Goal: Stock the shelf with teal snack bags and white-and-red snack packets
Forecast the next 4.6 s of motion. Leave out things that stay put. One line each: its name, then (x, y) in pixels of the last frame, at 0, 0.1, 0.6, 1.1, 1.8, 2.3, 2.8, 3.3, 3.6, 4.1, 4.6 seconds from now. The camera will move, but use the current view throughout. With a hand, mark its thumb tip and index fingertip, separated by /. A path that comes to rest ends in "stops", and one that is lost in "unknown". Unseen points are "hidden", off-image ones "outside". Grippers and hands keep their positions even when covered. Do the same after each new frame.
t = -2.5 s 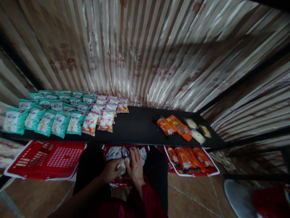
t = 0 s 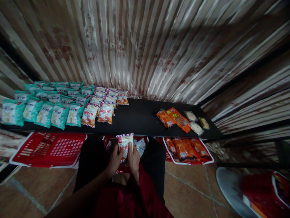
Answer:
white-and-red snack packet: (125, 144) (125, 144) (124, 142) (125, 139) (125, 136) (126, 130) (127, 126) (127, 122) (126, 119) (126, 114) (126, 111)
left hand: (124, 147)/(124, 144) (125, 149)/(124, 145) (122, 143)/(122, 142) (122, 139)/(122, 138) (120, 137)/(121, 134) (121, 136)/(121, 131) (122, 131)/(122, 127) (122, 127)/(122, 123) (122, 124)/(121, 120) (122, 122)/(121, 117) (123, 121)/(122, 114)
right hand: (131, 143)/(128, 147) (131, 143)/(128, 147) (130, 143)/(126, 146) (129, 141)/(126, 141) (127, 139)/(127, 137) (129, 134)/(129, 133) (130, 129)/(130, 129) (129, 125)/(129, 124) (129, 122)/(129, 122) (128, 117)/(128, 118) (127, 113)/(128, 114)

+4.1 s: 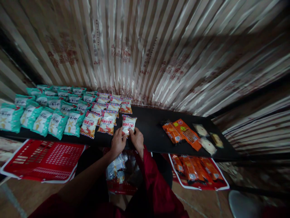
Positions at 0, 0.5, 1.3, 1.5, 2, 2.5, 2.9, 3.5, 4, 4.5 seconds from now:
white-and-red snack packet: (128, 125) (128, 121) (128, 115) (127, 114) (127, 112) stops
left hand: (124, 134)/(123, 128) (125, 133)/(124, 125) (125, 128)/(124, 120) (125, 126)/(124, 118) (125, 124)/(124, 116) (125, 124)/(124, 115) (125, 125)/(126, 117) stops
right hand: (131, 129)/(131, 129) (130, 124)/(131, 125) (129, 118)/(130, 119) (129, 117)/(130, 118) (129, 115)/(129, 116) (129, 114)/(128, 115) (129, 114)/(131, 112) (129, 112)/(129, 111) (129, 111)/(129, 111) (131, 107)/(132, 108)

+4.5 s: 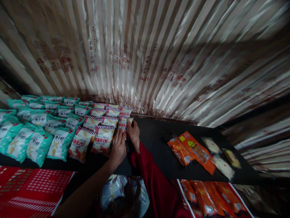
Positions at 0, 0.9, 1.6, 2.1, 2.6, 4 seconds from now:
white-and-red snack packet: (125, 124) (124, 125) (124, 125) (123, 125) (124, 129) (122, 134)
left hand: (122, 144)/(126, 133) (122, 144)/(125, 132) (122, 144)/(125, 132) (123, 144)/(125, 133) (124, 145)/(125, 136) (121, 188)/(125, 171)
right hand: (130, 121)/(131, 121) (128, 119)/(134, 115) (128, 126)/(129, 122) (129, 131)/(132, 127) (127, 143)/(128, 137) (121, 189)/(118, 174)

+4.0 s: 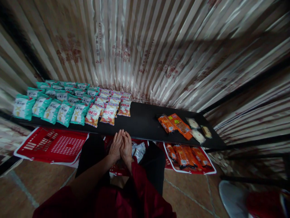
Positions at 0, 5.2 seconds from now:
left hand: (124, 143)/(126, 133) (112, 151)/(112, 144)
right hand: (124, 142)/(122, 134) (122, 158)/(122, 157)

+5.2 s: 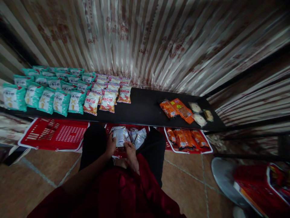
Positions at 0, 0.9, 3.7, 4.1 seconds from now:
left hand: (114, 137)/(114, 132) (117, 141)/(118, 134) (121, 139)/(123, 139) (120, 137)/(123, 139)
right hand: (124, 143)/(124, 142) (125, 141)/(127, 139) (125, 140)/(126, 132) (125, 139)/(127, 132)

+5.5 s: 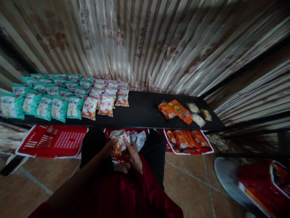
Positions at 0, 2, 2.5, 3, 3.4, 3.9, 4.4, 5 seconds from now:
white-and-red snack packet: (121, 144) (123, 141) (123, 142) (125, 142) (126, 140) (123, 139) (122, 135) (122, 136)
left hand: (119, 140)/(122, 142) (118, 147)/(120, 141) (118, 147)/(121, 142) (120, 148)/(122, 142) (120, 143)/(123, 140) (121, 140)/(123, 138) (120, 137)/(121, 136) (120, 134)/(121, 132)
right hand: (126, 139)/(126, 139) (127, 137)/(134, 132) (126, 140)/(127, 138) (126, 142)/(128, 139) (126, 140)/(128, 137) (125, 139)/(127, 134) stops

